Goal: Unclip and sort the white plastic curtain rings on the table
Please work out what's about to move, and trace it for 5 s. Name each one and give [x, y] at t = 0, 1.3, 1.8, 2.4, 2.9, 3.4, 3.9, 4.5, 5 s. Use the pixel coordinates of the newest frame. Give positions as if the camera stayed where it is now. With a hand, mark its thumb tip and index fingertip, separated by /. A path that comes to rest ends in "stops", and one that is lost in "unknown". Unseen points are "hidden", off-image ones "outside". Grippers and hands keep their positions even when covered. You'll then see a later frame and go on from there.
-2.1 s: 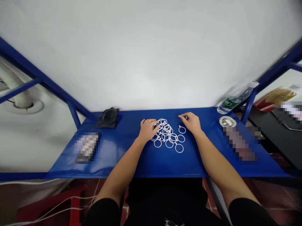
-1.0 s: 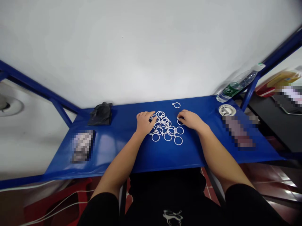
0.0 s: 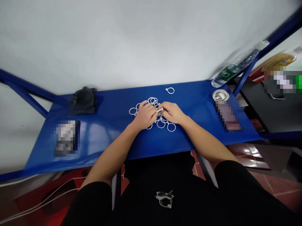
white plastic curtain ring: [160, 110] [169, 92] stops
white plastic curtain ring: hidden hidden [149, 101] [155, 103] [157, 105] [156, 106] [158, 105] [159, 108] [162, 105]
left hand: [157, 112]/[158, 115] [155, 112]/[155, 110] [157, 112]/[155, 109] [156, 111]/[156, 102] [156, 111]/[158, 106] [156, 111]/[157, 108] [158, 113]/[157, 109] [157, 113]/[158, 112] [159, 115]/[159, 112]
right hand: [163, 111]/[159, 112] [162, 109]/[155, 107] [161, 107]/[157, 102] [159, 110]/[155, 104] [159, 109]/[156, 110] [159, 109]/[158, 108] [162, 106]/[159, 106] [164, 109]/[160, 110] [166, 106]/[160, 106]

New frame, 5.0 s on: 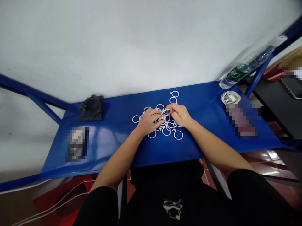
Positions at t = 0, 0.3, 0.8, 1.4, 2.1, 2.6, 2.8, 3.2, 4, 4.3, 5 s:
white plastic curtain ring: [166, 111] [176, 98] [178, 92] stops
white plastic curtain ring: hidden hidden hidden [155, 111] [164, 113] [161, 114] [161, 114] [160, 115] [162, 114] [162, 114] [161, 117]
left hand: [164, 120]/[164, 117] [163, 118]/[163, 115] [162, 118]/[163, 115] [156, 113]/[152, 112] [161, 120]/[164, 115] [158, 117]/[161, 118] [157, 116]/[160, 117] [153, 118]/[158, 120] [161, 119]/[164, 117] [159, 118]/[164, 120] [155, 117]/[159, 120]
right hand: [171, 111]/[165, 111] [179, 102]/[173, 94] [173, 107]/[170, 104] [165, 112]/[163, 104] [165, 111]/[161, 110] [162, 116]/[160, 115] [162, 116]/[160, 116] [161, 118]/[160, 119] [165, 114]/[159, 113] [164, 115]/[160, 114] [162, 118]/[162, 120]

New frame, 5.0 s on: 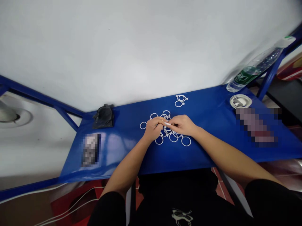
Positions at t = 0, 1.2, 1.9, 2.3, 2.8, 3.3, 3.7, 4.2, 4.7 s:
white plastic curtain ring: [168, 124] [172, 103] stops
white plastic curtain ring: hidden hidden [164, 117] [168, 121] [170, 123] [173, 112] [180, 106] stops
left hand: [161, 124]/[166, 127] [165, 122]/[164, 119] [164, 119]/[164, 119] [166, 122]/[167, 121] [167, 124]/[168, 124] [166, 122]/[166, 115] [164, 120]/[165, 118] [169, 125]/[169, 119] [167, 123]/[168, 116]
right hand: [168, 125]/[168, 127] [177, 110]/[176, 106] [170, 121]/[166, 116] [170, 122]/[166, 121] [172, 126]/[168, 125] [176, 117]/[171, 115] [175, 115]/[170, 111] [174, 120]/[172, 119] [174, 117]/[173, 117]

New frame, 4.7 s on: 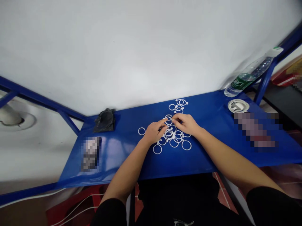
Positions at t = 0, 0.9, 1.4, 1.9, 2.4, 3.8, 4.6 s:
white plastic curtain ring: [169, 122] [177, 120] [177, 110] stops
white plastic curtain ring: [168, 117] [168, 117] [168, 117] [166, 121] [168, 124] [171, 119] [173, 118]
left hand: [166, 127]/[168, 119] [165, 122]/[162, 116] [167, 124]/[165, 120] [168, 126]/[167, 123] [170, 128]/[169, 125] [169, 128]/[167, 121] [169, 128]/[167, 122]
right hand: [174, 121]/[172, 120] [180, 117]/[177, 119] [184, 108]/[186, 97] [169, 123]/[164, 118] [169, 126]/[167, 123] [169, 121]/[168, 116] [180, 117]/[176, 118]

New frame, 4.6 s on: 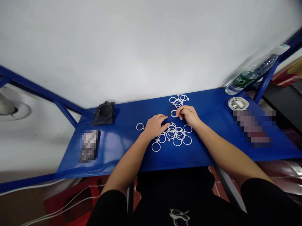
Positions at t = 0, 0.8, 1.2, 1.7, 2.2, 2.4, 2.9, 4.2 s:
white plastic curtain ring: [175, 113] [177, 114] [177, 115] [170, 116] [165, 111] [161, 107] stops
white plastic curtain ring: hidden hidden hidden hidden [159, 117] [160, 117] [164, 119] [171, 121]
left hand: [170, 123]/[168, 118] [165, 121]/[167, 119] [160, 120]/[166, 118] [159, 119]/[165, 116] [158, 115]/[162, 114] [159, 115]/[162, 114] [159, 117]/[164, 109] [170, 123]/[170, 122]
right hand: [181, 112]/[177, 114] [191, 100]/[188, 97] [181, 116]/[176, 114] [178, 116]/[173, 112] [174, 118]/[168, 116] [173, 117]/[169, 115] [165, 128]/[166, 122] [174, 123]/[172, 123]

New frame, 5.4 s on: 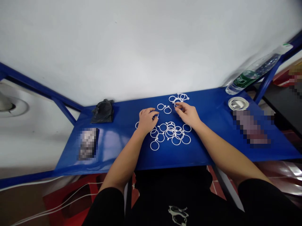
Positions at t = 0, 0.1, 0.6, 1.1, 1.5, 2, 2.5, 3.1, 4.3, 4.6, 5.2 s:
white plastic curtain ring: [155, 116] [155, 116] [161, 114] [168, 118] [168, 120] [171, 121] [172, 122] [171, 120] [177, 101] stops
white plastic curtain ring: [138, 126] [138, 126] [138, 126] [138, 126] [138, 126] [138, 126] [138, 126] [138, 126] [140, 123] [149, 113] [165, 119]
left hand: [155, 116]/[158, 114] [155, 116]/[157, 116] [160, 117]/[162, 118] [166, 120]/[167, 119] [167, 120]/[168, 120] [170, 123]/[170, 121] [170, 123]/[170, 124] [169, 123]/[169, 123] [139, 121]/[140, 119] [146, 111]/[146, 111] [162, 117]/[164, 115]
right hand: [175, 109]/[174, 103] [175, 110]/[173, 107] [170, 114]/[168, 109] [169, 120]/[166, 118] [171, 119]/[167, 119] [174, 122]/[172, 122] [175, 122]/[173, 123] [175, 121]/[171, 121] [173, 114]/[170, 112] [171, 116]/[169, 113] [168, 121]/[165, 120]

